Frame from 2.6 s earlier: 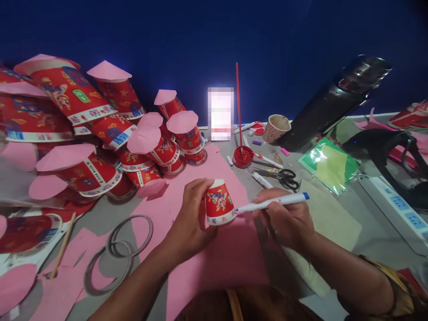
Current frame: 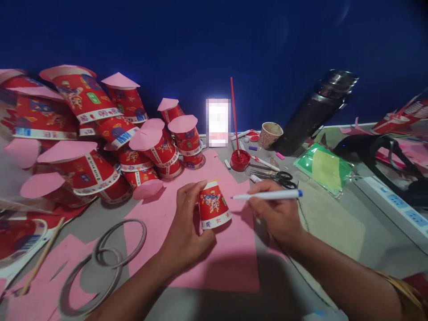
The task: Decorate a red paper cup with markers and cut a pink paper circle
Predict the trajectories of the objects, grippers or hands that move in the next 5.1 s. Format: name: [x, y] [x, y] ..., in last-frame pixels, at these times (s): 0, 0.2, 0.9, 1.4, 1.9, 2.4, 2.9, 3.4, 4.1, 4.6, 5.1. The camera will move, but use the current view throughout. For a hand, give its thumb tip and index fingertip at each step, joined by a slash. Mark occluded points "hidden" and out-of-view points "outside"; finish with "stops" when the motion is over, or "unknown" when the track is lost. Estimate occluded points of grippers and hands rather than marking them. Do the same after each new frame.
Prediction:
white marker with blue end: [267, 195] [291, 164] [264, 222] [260, 222] [262, 225] [265, 218] [262, 219] [264, 220] [266, 219] [265, 223] [266, 224]
left hand: [206, 226]/[209, 182] [205, 225]/[210, 183] [211, 227]/[211, 184] [209, 229]/[214, 185] [212, 229]/[215, 185] [211, 230]/[216, 186] [213, 229]/[217, 187] [215, 228]/[216, 187] [211, 229]/[217, 187] [218, 227]/[218, 187] [221, 227]/[218, 188]
right hand: [248, 194]/[250, 193] [283, 159]/[286, 168] [240, 223]/[240, 224] [238, 222]/[238, 225] [238, 226]/[239, 229] [242, 220]/[242, 221] [239, 221]/[240, 224] [241, 221]/[240, 223] [244, 220]/[243, 226] [241, 222]/[240, 227] [242, 225]/[242, 231]

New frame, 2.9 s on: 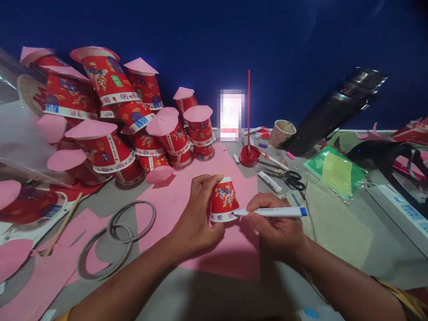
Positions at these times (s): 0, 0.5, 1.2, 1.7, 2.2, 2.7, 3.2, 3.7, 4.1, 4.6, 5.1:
white marker with blue end: [270, 212] [272, 213] [274, 212] [273, 216] [274, 217] [273, 217] [278, 213] [273, 218] [272, 217] [278, 212] [282, 208]
left hand: [219, 219]/[227, 178] [221, 218]/[226, 178] [218, 218]/[227, 178] [224, 217]/[228, 179] [227, 217]/[228, 179] [225, 218]/[227, 180] [229, 218]/[227, 180] [225, 218]/[227, 180] [226, 219]/[227, 180] [223, 218]/[227, 180] [217, 217]/[224, 178]
right hand: [247, 212]/[247, 215] [249, 212]/[248, 214] [252, 211]/[251, 217] [249, 213]/[248, 218] [250, 216]/[249, 222] [250, 216]/[248, 221] [254, 214]/[253, 220] [249, 216]/[248, 223] [250, 215]/[248, 224] [255, 211]/[256, 217] [259, 209]/[259, 215]

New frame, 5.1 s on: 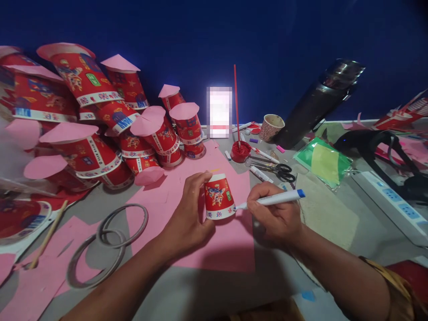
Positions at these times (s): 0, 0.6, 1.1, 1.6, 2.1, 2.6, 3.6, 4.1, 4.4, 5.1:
white marker with blue end: [270, 200] [266, 206] [264, 207] [263, 206] [268, 202] [266, 203] stops
right hand: [249, 203]/[249, 209] [244, 206]/[243, 212] stops

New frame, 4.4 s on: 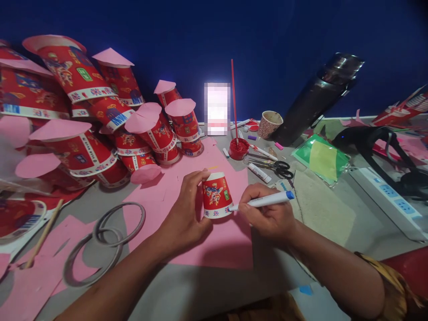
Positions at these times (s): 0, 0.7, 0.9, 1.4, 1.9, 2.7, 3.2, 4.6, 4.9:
white marker with blue end: [261, 202] [261, 201] [261, 201] [264, 193] [242, 190] [274, 209] [262, 211] stops
left hand: [210, 210]/[212, 174] [210, 210]/[211, 174] [211, 210]/[212, 174] [215, 211]/[207, 172] [223, 224]/[210, 169] [207, 217]/[211, 173] [205, 221]/[215, 176] stops
right hand: [241, 203]/[241, 210] [241, 204]/[241, 210] [240, 204]/[241, 211] [245, 195]/[244, 177] [223, 228]/[226, 173] [247, 211]/[235, 203] [237, 212]/[238, 218] stops

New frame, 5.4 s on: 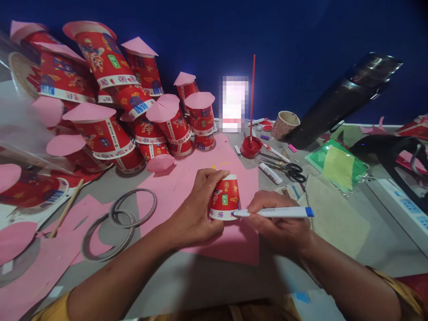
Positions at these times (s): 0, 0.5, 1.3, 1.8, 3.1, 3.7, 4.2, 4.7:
white marker with blue end: [274, 212] [273, 214] [276, 210] [273, 211] [273, 210] [276, 210] [276, 211] [288, 198]
right hand: [248, 213]/[248, 219] [247, 215]/[248, 222] [251, 211]/[250, 218] [249, 212]/[248, 219] [251, 211]/[250, 218] [252, 209]/[252, 216] [252, 211]/[251, 218] [264, 195]/[256, 189]

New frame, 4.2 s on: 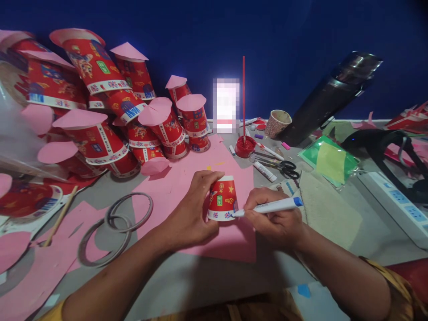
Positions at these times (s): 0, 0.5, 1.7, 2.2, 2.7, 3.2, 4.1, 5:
red patterned paper cup: [222, 199] [223, 197] [223, 192] [220, 189] [218, 191] [219, 193] stops
white marker with blue end: [268, 208] [279, 194] [248, 187] [277, 182] [265, 177] [259, 184] stops
left hand: [213, 218]/[228, 177] [213, 217]/[226, 176] [224, 220]/[215, 164] [209, 208]/[213, 166] [212, 206]/[216, 165] [215, 208]/[222, 169] [215, 208]/[226, 171] [217, 208]/[226, 172]
right hand: [246, 209]/[245, 216] [256, 193]/[249, 187] [227, 224]/[235, 169] [258, 181]/[251, 170] [248, 173]/[247, 172] [241, 184]/[238, 184] [242, 186]/[238, 188] [241, 185]/[237, 189]

